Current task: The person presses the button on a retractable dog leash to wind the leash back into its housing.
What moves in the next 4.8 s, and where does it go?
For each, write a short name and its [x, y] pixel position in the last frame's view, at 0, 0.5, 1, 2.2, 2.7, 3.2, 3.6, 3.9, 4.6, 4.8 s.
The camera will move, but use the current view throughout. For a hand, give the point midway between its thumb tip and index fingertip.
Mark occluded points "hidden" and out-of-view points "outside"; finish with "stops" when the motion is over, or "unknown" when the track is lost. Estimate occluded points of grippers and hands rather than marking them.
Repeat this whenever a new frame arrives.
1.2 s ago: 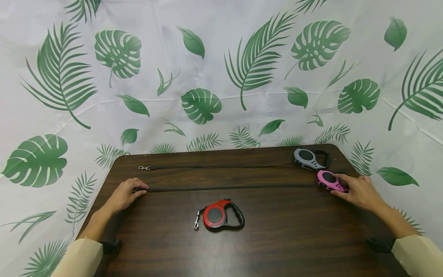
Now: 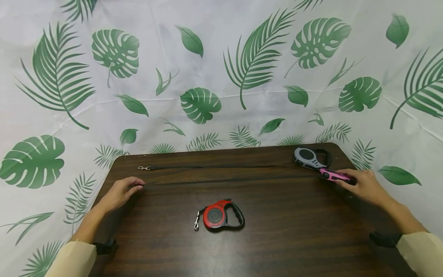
left hand: [145, 186] [145, 184] [141, 185] [137, 184] stops

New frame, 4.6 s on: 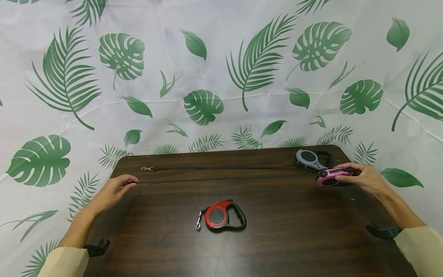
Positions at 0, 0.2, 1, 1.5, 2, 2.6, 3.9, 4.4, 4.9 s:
pink retractable dog leash: [333, 177] [332, 177] [324, 176] [319, 176] [314, 176] [310, 176] [292, 175] [288, 174] [284, 174]
left hand: [139, 184] [140, 184] [143, 183] [146, 182] [149, 182] [154, 181] [161, 182] [164, 182] [167, 182]
right hand: [337, 172] [337, 172] [329, 171] [324, 170] [320, 170] [315, 171] [298, 170] [295, 169] [290, 169]

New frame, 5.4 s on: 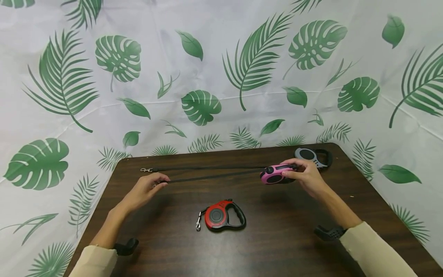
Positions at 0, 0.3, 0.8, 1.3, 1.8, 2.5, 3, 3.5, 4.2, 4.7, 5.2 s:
pink retractable dog leash: [278, 174] [275, 174] [271, 173] [265, 174] [260, 175] [255, 177] [251, 178] [247, 179] [243, 180] [240, 182] [235, 183]
left hand: [170, 183] [173, 183] [179, 183] [183, 184] [187, 183] [192, 184] [195, 185] [199, 185] [204, 185] [206, 184] [209, 184]
right hand: [284, 169] [281, 169] [277, 168] [270, 169] [265, 170] [260, 171] [256, 172] [252, 173] [248, 175] [244, 177] [239, 178]

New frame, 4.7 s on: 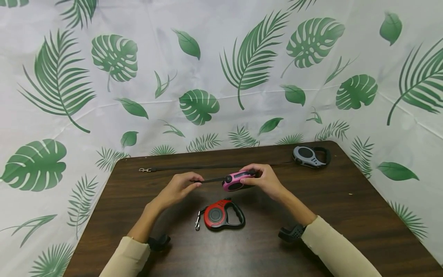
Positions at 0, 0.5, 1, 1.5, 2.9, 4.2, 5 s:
pink retractable dog leash: [239, 181] [234, 183] [231, 182] [229, 183] [225, 184] [217, 186] [213, 184]
left hand: [205, 184] [208, 183] [210, 183] [213, 182] [213, 185] [213, 183] [208, 183]
right hand: [242, 176] [237, 178] [233, 178] [231, 178] [227, 180] [219, 178] [220, 176]

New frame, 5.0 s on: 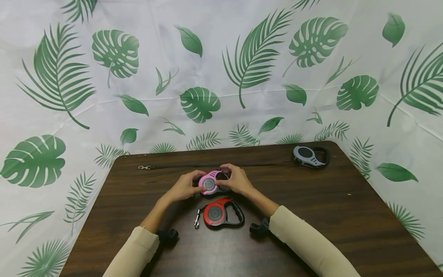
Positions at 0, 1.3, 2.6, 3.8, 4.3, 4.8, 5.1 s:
left hand: [208, 181] [198, 178] [161, 171] [156, 168] [158, 167] [158, 170] [157, 170]
right hand: [220, 175] [227, 175] [283, 164] [314, 162] stops

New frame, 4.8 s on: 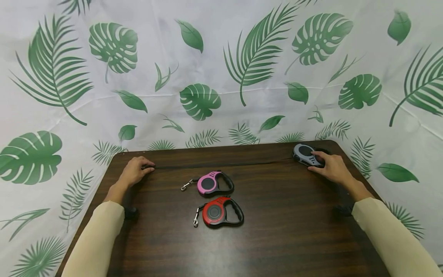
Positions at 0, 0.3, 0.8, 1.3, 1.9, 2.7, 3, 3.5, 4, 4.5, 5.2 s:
gray retractable dog leash: [309, 155] [309, 155] [309, 154] [310, 153] [316, 150] [322, 162] [321, 163] [320, 164] [319, 165] [319, 163] [316, 163]
left hand: [156, 167] [156, 168] [154, 165] [151, 162] [150, 158] [142, 161] [140, 164] [137, 169] [136, 171] stops
right hand: [312, 161] [312, 160] [313, 159] [314, 155] [320, 148] [330, 151] [330, 151] [329, 151] [329, 152] [327, 152] [324, 152]

